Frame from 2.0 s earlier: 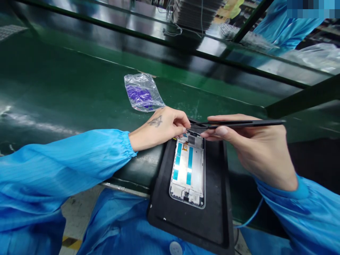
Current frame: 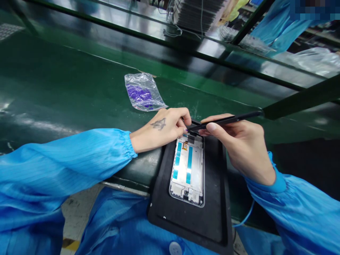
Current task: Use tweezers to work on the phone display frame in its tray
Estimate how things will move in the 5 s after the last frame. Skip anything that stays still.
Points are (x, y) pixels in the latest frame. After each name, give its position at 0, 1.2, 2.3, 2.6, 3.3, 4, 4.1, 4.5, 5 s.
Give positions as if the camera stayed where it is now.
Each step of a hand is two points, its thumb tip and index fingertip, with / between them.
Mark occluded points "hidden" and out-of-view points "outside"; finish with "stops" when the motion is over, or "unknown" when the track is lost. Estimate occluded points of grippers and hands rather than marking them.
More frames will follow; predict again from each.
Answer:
black tweezers: (224, 121) (212, 137) (209, 139) (212, 133) (215, 130) (215, 129) (214, 130) (214, 129) (235, 110)
right hand: (204, 124)/(203, 123) (198, 136)/(192, 133) (195, 137)/(194, 132) (198, 132)/(195, 128) (200, 129)/(198, 125) (200, 130)/(198, 125) (200, 130)/(198, 125) (200, 129)/(198, 125) (221, 110)/(218, 109)

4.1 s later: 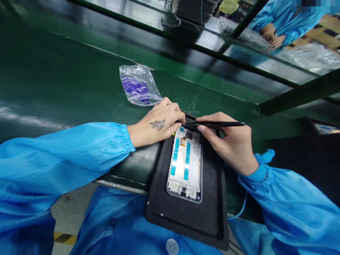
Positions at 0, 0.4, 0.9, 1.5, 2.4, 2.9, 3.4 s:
black tweezers: (214, 125) (214, 124) (235, 104) (242, 101) hidden hidden hidden
black tray with phone display frame: (188, 178) (188, 178) (188, 178) (186, 166) (202, 131) (202, 132) (196, 115)
left hand: (180, 122)/(182, 124) (180, 123)/(183, 124) (183, 122)/(185, 119) (174, 228)/(174, 216) (209, 179)/(204, 164) (220, 180)/(221, 166) (213, 148)/(211, 141)
right hand: (199, 125)/(197, 121) (199, 124)/(197, 120) (221, 104)/(218, 104) (229, 96)/(229, 100) unknown

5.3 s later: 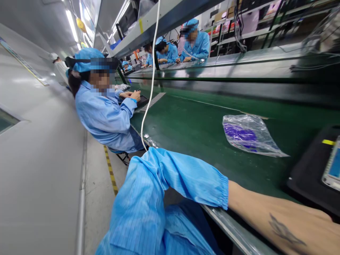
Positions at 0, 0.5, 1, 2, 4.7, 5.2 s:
black tray with phone display frame: (325, 171) (325, 171) (325, 171) outside hidden hidden

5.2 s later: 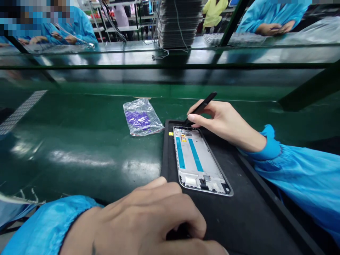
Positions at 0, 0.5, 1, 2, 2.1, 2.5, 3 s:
black tray with phone display frame: hidden hidden (215, 182) (202, 138) (206, 145) (224, 159) (202, 144)

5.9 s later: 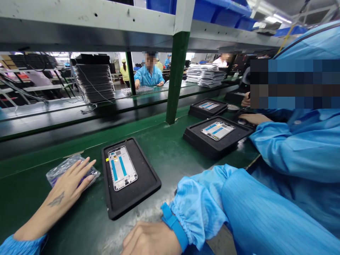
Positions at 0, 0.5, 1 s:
clear plastic bag of purple parts: (70, 172) (64, 175) (47, 182)
left hand: (92, 176)/(94, 161) (83, 183)/(91, 169) (81, 183)/(85, 170)

